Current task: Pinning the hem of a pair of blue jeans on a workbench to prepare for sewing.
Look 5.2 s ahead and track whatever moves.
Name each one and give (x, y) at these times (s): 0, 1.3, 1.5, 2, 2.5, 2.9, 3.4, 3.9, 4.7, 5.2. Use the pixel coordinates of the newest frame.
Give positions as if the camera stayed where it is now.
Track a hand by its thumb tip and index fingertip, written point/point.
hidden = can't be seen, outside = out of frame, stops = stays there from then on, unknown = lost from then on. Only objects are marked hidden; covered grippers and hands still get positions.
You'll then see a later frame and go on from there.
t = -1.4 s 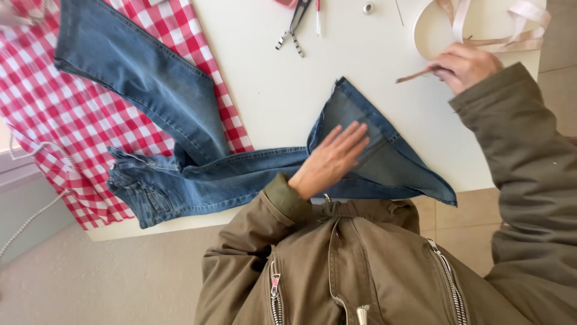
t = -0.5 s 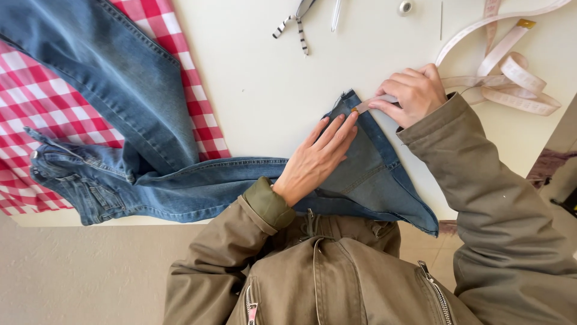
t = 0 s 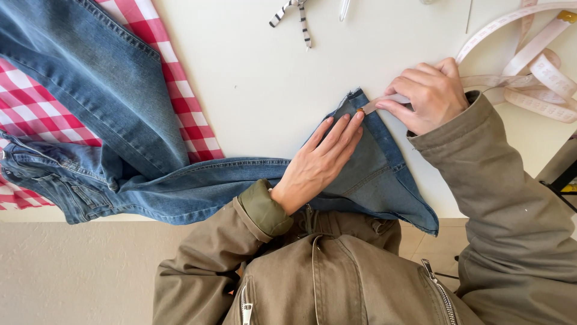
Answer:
blue jeans: (198, 179) (198, 175) (199, 175) (200, 175) (198, 177) (198, 177) (199, 178) (204, 178) (209, 184) (192, 190)
pale pink tape measure: (523, 72) (524, 77) (525, 76) (526, 76) (527, 77) (522, 73) (520, 74) (527, 76) (533, 127) (533, 127)
left hand: (337, 153)/(356, 124) (348, 155)/(367, 123) (347, 154)/(367, 122) (341, 147)/(367, 122) (342, 144)/(354, 115) (344, 144)/(358, 113) (344, 143)/(355, 114) (347, 147)/(364, 113) (307, 156)/(304, 119) (280, 156)/(249, 132)
right hand: (377, 105)/(392, 99) (384, 116)/(396, 111) (384, 115)/(396, 111) (383, 115)/(395, 113) (372, 94)/(384, 89) (369, 89)/(384, 88) (367, 89)/(383, 87) (370, 77)/(385, 74) (407, 171)/(431, 158) (344, 160)/(340, 148)

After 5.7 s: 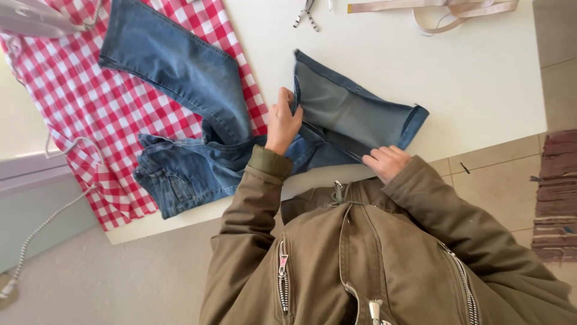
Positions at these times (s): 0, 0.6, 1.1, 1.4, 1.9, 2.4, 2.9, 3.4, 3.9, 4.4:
blue jeans: (239, 153) (270, 157) (267, 151) (262, 150) (261, 149) (259, 150) (267, 148) (268, 146) (270, 150) (272, 161)
left hand: (300, 105)/(291, 99) (371, 138)/(372, 119) (352, 111)/(351, 87) (346, 105)/(354, 88) (351, 109)/(355, 97) (346, 111)/(357, 94) (345, 108)/(360, 89) (361, 119)/(367, 103) (350, 160)/(349, 154) (344, 162)/(342, 161)
right hand: (375, 167)/(368, 162) (384, 112)/(391, 96) (382, 112)/(372, 102) (381, 111)/(367, 99) (378, 113)/(365, 100) (409, 131)/(413, 120) (418, 128)/(429, 113) (428, 119)/(438, 109) (428, 119)/(437, 111) (428, 113)/(436, 105)

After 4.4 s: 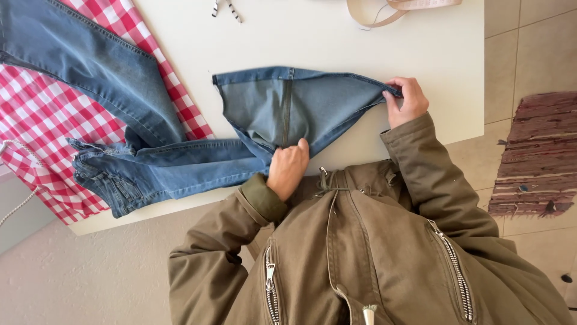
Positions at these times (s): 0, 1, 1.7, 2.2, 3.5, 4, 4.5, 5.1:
blue jeans: (216, 158) (211, 149) (206, 146) (208, 145) (225, 157) (183, 173) (189, 143) (170, 108)
left hand: (298, 150)/(297, 150) (302, 116)/(304, 77) (306, 90)/(312, 78) (301, 92)/(311, 77) (245, 121)/(238, 122) (209, 170)/(222, 174) (236, 149)/(258, 124) (253, 101)/(249, 105)
right hand: (385, 92)/(392, 83) (346, 92)/(348, 71) (346, 97)/(338, 88) (363, 101)/(353, 89) (299, 160)/(284, 146) (327, 167)/(315, 164) (325, 130)/(318, 130) (317, 120)/(304, 110)

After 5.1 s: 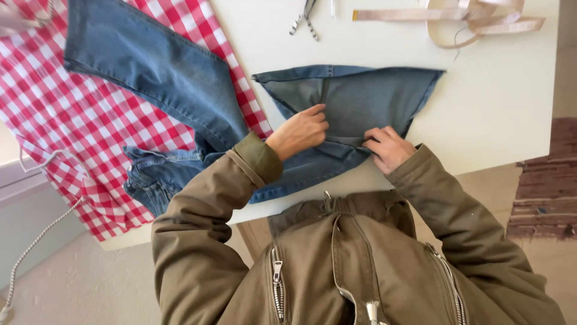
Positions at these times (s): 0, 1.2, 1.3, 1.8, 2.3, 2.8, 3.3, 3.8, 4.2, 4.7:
blue jeans: (230, 140) (225, 153) (225, 152) (220, 151) (221, 151) (222, 151) (211, 140) (234, 152) (221, 149) (212, 144)
left hand: (314, 136)/(309, 139) (299, 120)/(281, 90) (286, 120)/(275, 92) (290, 105)/(291, 94) (288, 108)/(292, 89) (296, 128)/(292, 96) (260, 108)/(250, 86) (253, 100)/(247, 96) (287, 124)/(286, 100) (283, 104)/(288, 89)
right hand: (376, 156)/(364, 147) (317, 81)/(313, 80) (320, 86)/(314, 82) (322, 92)/(316, 86) (329, 93)/(320, 85) (331, 92)/(318, 84) (313, 93)/(304, 85) (301, 100)/(293, 92) stops

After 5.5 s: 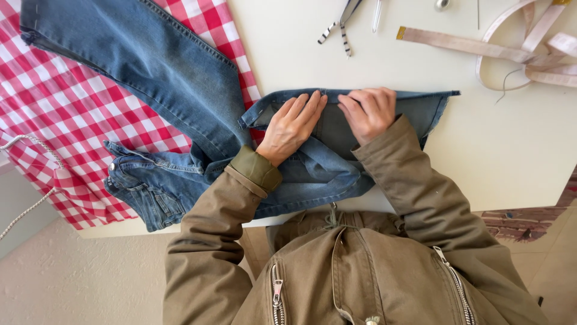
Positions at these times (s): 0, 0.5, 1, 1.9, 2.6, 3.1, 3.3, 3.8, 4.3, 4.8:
metal sewing pins: hidden hidden hidden hidden hidden hidden hidden (373, 71) (376, 117) (374, 117)
left hand: (309, 113)/(322, 91) (317, 107)/(323, 98) (321, 116)/(334, 98) (319, 123)/(332, 98) (326, 117)/(338, 93) (330, 118)/(340, 97) (332, 118)/(340, 96) (328, 119)/(338, 97) stops
right hand: (342, 103)/(342, 98) (358, 102)/(353, 98) (356, 105)/(351, 99) (358, 103)/(355, 99) (367, 108)/(362, 91) unknown

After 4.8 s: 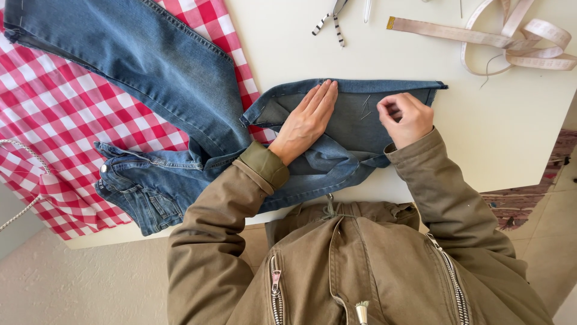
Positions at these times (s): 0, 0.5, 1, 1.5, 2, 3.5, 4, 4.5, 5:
blue jeans: (230, 152) (230, 151) (230, 150) (230, 149) (230, 148) (225, 140) stops
metal sewing pins: (370, 107) (370, 107) (370, 104) (351, 77) (339, 83) (342, 93) (339, 91) (340, 96) (343, 95)
left hand: (323, 109)/(333, 88) (322, 109)/(334, 88) (324, 109)/(333, 88) (324, 110)/(333, 87) (325, 111)/(331, 90) (330, 93)/(327, 87) (331, 94)/(329, 86) (331, 96)/(329, 87) (335, 96)/(334, 87)
right hand: (379, 106)/(382, 104) (378, 117)/(378, 112) (374, 113)/(374, 112) (355, 82)/(350, 72) (340, 82)/(348, 77) (347, 94)/(347, 91) (344, 93)/(344, 91) (347, 96)/(348, 93) (348, 96)/(352, 94)

